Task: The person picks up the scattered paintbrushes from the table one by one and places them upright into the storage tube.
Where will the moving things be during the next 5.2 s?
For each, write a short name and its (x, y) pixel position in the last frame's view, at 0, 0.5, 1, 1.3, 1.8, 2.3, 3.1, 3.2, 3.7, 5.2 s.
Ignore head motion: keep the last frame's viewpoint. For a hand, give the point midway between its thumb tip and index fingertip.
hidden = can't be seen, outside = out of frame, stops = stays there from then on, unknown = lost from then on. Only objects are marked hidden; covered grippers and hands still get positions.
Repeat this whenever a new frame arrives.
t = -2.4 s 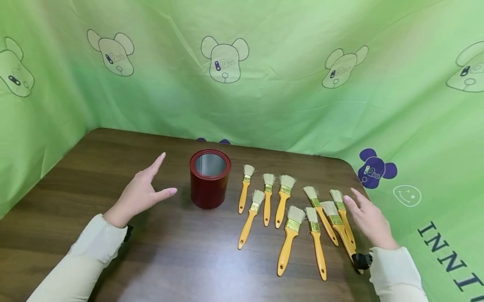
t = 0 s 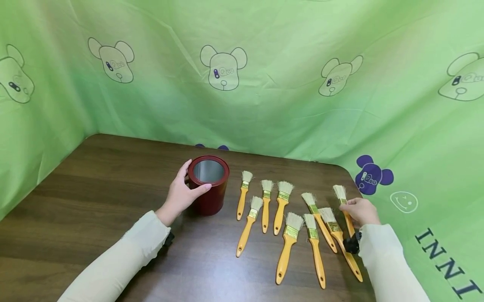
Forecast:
narrow yellow-handled paintbrush: (346, 212) (338, 197) (315, 180) (302, 172) (271, 151) (243, 133) (213, 148) (209, 152) (204, 163) (207, 179)
right hand: (356, 209) (348, 188) (328, 171) (315, 163) (285, 144) (257, 127) (225, 142) (222, 146) (216, 156) (339, 188)

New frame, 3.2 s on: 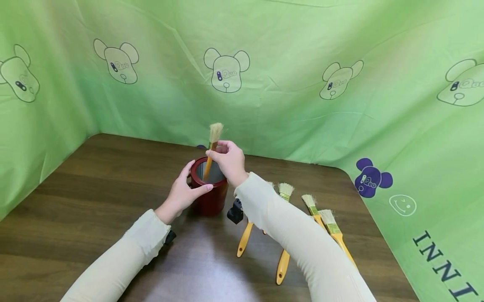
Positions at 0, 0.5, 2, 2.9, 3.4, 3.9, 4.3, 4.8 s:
narrow yellow-handled paintbrush: (211, 153) (206, 164) (209, 178) stops
wide yellow-handled paintbrush: (340, 241) (340, 241) (340, 241) (341, 243) (340, 242) (340, 241) (340, 233) (326, 207)
right hand: (224, 147) (218, 157) (339, 189) (348, 229) unknown

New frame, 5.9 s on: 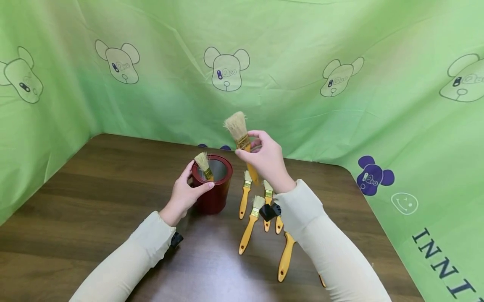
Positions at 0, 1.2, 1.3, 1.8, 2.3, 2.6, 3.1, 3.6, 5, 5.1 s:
wide yellow-handled paintbrush: (247, 151) (226, 148) (225, 150) (224, 157) (214, 176) stops
right hand: (255, 142) (240, 143) (240, 145) (237, 148) (235, 154) (253, 157) (308, 184) (349, 214) (329, 210) (328, 210)

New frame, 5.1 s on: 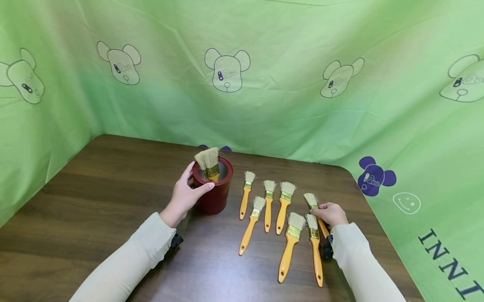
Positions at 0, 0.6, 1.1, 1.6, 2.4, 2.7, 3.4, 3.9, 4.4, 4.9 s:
narrow yellow-handled paintbrush: (320, 220) (321, 220) (318, 210) (310, 192) (283, 159) (263, 153) (220, 144) (213, 159) (209, 168) (207, 178)
right hand: (329, 211) (330, 216) (327, 204) (320, 182) (296, 152) (276, 145) (234, 135) (226, 151) (223, 158) (238, 155)

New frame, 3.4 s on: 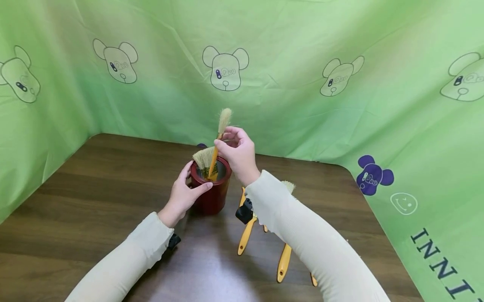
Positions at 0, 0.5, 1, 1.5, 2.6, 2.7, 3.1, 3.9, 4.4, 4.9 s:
narrow yellow-handled paintbrush: (218, 143) (211, 159) (207, 168) (205, 178) stops
narrow yellow-handled paintbrush: (313, 248) (313, 248) (313, 248) (313, 248) (313, 248) (313, 248) (313, 249) (323, 233) (309, 201) (275, 171)
right hand: (232, 135) (224, 151) (221, 158) (237, 154) (331, 198) (330, 207) (329, 239) (328, 225) (317, 193) (288, 164)

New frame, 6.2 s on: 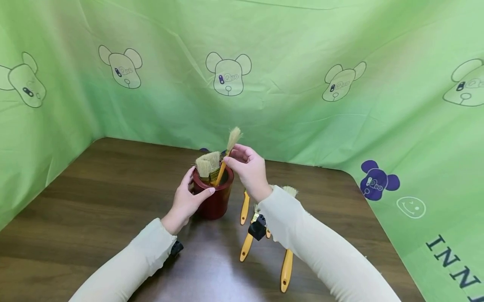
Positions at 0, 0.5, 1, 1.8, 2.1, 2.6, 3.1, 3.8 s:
narrow yellow-handled paintbrush: (225, 159) (222, 167) (221, 175) (210, 183) stops
wide yellow-handled paintbrush: (289, 258) (289, 258) (289, 258) (289, 258) (289, 258) (289, 258) (298, 255) (320, 250)
right hand: (242, 151) (237, 161) (236, 170) (238, 173) (258, 190) (303, 229) (309, 237) (322, 234)

